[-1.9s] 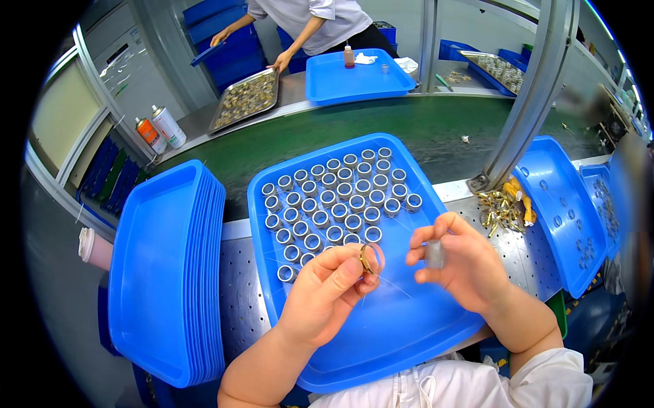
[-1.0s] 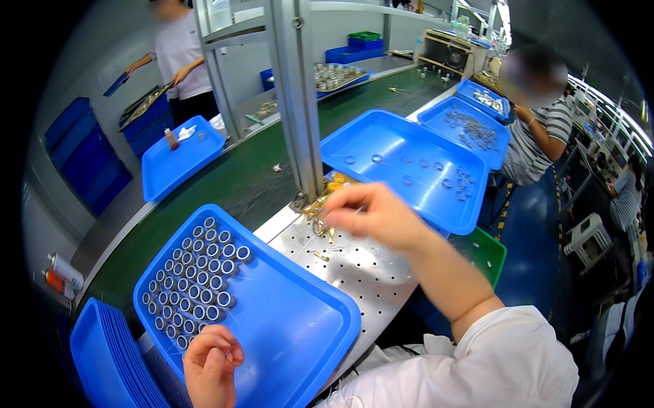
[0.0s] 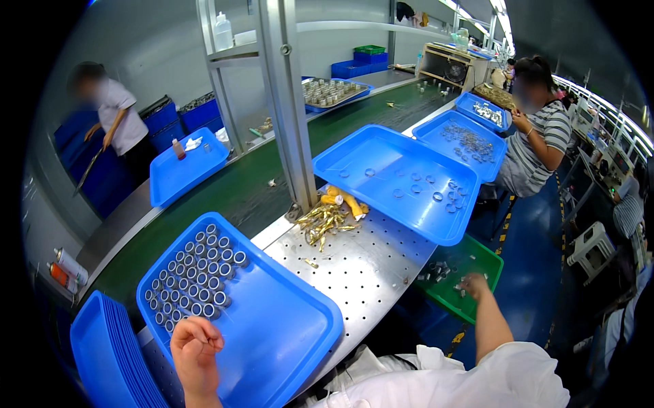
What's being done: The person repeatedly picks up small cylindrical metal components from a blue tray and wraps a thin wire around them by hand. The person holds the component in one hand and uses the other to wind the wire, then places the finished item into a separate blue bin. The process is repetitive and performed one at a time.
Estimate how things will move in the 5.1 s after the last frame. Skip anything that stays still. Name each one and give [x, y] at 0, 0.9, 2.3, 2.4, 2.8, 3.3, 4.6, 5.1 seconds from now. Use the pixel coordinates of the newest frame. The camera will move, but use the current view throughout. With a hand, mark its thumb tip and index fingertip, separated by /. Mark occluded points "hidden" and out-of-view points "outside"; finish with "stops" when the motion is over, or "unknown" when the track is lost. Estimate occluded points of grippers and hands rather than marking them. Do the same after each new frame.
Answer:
silver metal cylinder: [221, 299] [221, 299] [249, 287] [250, 291] [269, 314] [270, 324] stops
thin metal ring: hidden hidden [232, 298] [232, 302] [248, 321] stops
left hand: [199, 340]/[200, 341] [154, 326]/[168, 350] [223, 313]/[217, 294] [232, 319]/[221, 296] [253, 336]/[237, 318] [254, 337]/[241, 329] [251, 336]/[241, 331] [251, 335]/[242, 324]
right hand: [467, 276]/[468, 271] [312, 278]/[306, 261] [256, 297]/[246, 290] [256, 302]/[244, 293] [272, 326]/[257, 315] [271, 335]/[256, 326] [273, 338]/[260, 326] [277, 331]/[259, 320]

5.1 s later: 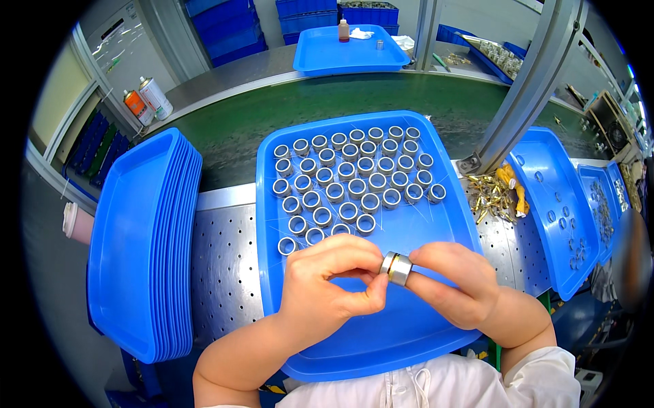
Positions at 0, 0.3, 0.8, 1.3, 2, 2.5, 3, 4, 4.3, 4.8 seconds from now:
silver metal cylinder: [399, 268] [401, 271] [400, 271] [404, 267] [403, 264] [400, 264] [396, 252] [397, 262] stops
thin metal ring: [387, 263] [390, 266] [390, 266] [393, 261] [393, 259] [391, 257] [397, 239] [407, 255] stops
left hand: [382, 281]/[384, 264] [381, 284]/[385, 269] [383, 281]/[381, 271] [384, 278]/[384, 265] [383, 276]/[383, 263] [385, 275]/[383, 258] [388, 272]/[387, 231] [393, 285]/[391, 267] [399, 288]/[394, 276] [396, 286]/[397, 269]
right hand: [414, 291]/[414, 272] [406, 293]/[410, 274] [406, 292]/[406, 274] [409, 288]/[405, 270] [414, 287]/[409, 273] [412, 287]/[409, 269] [429, 253]/[431, 236] [412, 277]/[403, 261] [411, 278]/[406, 263] [410, 277]/[413, 265]

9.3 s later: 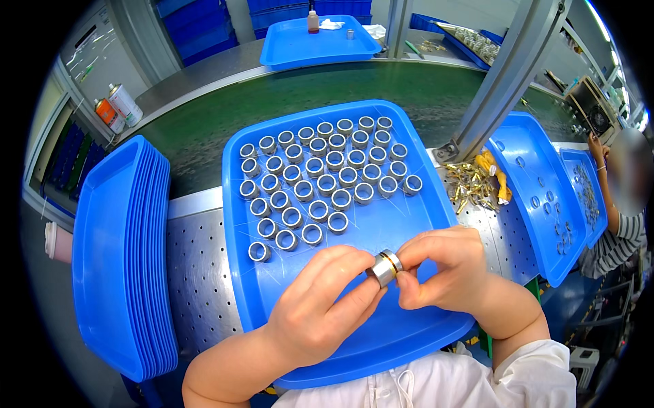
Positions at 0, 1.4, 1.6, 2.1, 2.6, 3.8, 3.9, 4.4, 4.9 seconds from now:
thin metal ring: [392, 261] [391, 257] [390, 258] [389, 261] [392, 264] [368, 263] [366, 263] [370, 263] [364, 269]
left hand: [371, 292]/[378, 279] [368, 284]/[373, 273] [369, 285]/[375, 274] [374, 288]/[373, 270] [371, 292]/[379, 274] [374, 288]/[359, 241] [372, 288]/[361, 242] [368, 287]/[364, 265] [361, 288]/[359, 276]
right hand: [393, 275]/[398, 266] [391, 275]/[390, 262] [392, 275]/[392, 261] [390, 276]/[390, 264] [390, 278]/[393, 266] [389, 281]/[389, 263] [388, 283]/[386, 263] [385, 286]/[387, 272] [379, 293]/[384, 279]

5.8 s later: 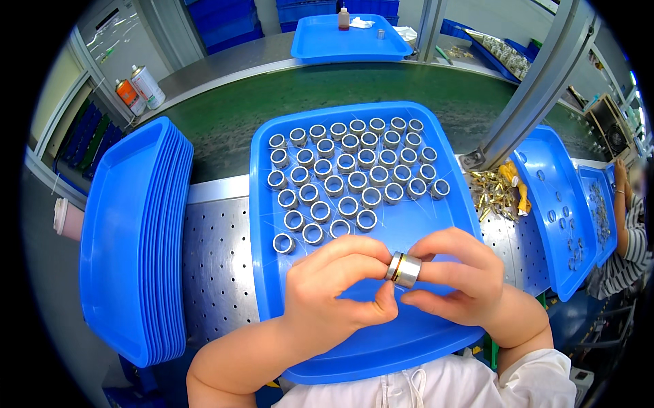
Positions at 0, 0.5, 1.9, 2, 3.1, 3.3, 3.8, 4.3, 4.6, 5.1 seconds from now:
silver metal cylinder: [407, 270] [417, 267] [416, 275] [415, 275] [413, 275] [414, 274] [416, 269] [422, 261] [449, 233] [453, 269]
thin metal ring: [393, 266] [401, 268] [400, 280] [400, 280] [397, 278] [400, 278] [400, 272] [396, 269] [386, 258] [384, 273]
left hand: [388, 284]/[389, 270] [397, 289]/[403, 245] [397, 306]/[400, 261] [397, 306]/[400, 260] [397, 306]/[403, 260] [397, 306]/[399, 258] [400, 295]/[402, 253] [397, 293]/[397, 248] [385, 280]/[386, 238] [378, 281]/[384, 259]
right hand: [406, 292]/[412, 272] [415, 289]/[417, 270] [415, 295]/[416, 276] [414, 295]/[417, 276] [412, 296]/[416, 277] [412, 295]/[416, 276] [414, 291]/[420, 272] [423, 282]/[429, 264] [441, 243]/[438, 227] [424, 303]/[414, 273]

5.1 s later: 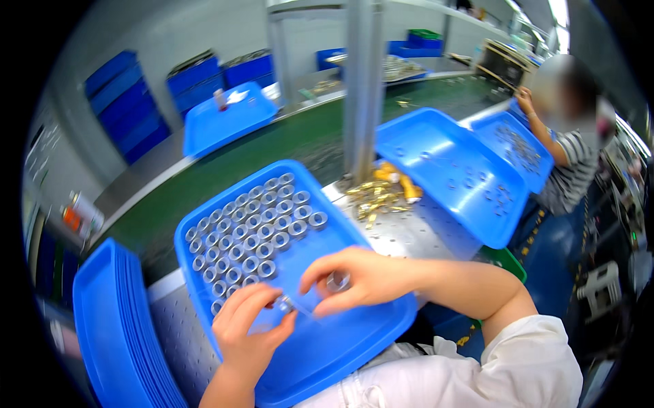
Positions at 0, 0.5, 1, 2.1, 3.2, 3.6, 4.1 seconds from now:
silver metal cylinder: [336, 280] [442, 191] hidden hidden hidden hidden hidden
silver metal cylinder: [267, 269] [267, 269] [267, 269] [268, 268] [278, 301] [276, 297] [273, 296]
left hand: [287, 311]/[275, 293] [279, 329]/[267, 296] [266, 312]/[267, 300] [236, 281]/[233, 282] [277, 312]/[268, 305] stops
right hand: [322, 315]/[307, 295] [429, 203]/[427, 194] [510, 250]/[511, 246] [286, 273]/[280, 267] [297, 316]/[298, 310] [299, 314]/[296, 305] [298, 312]/[290, 302]

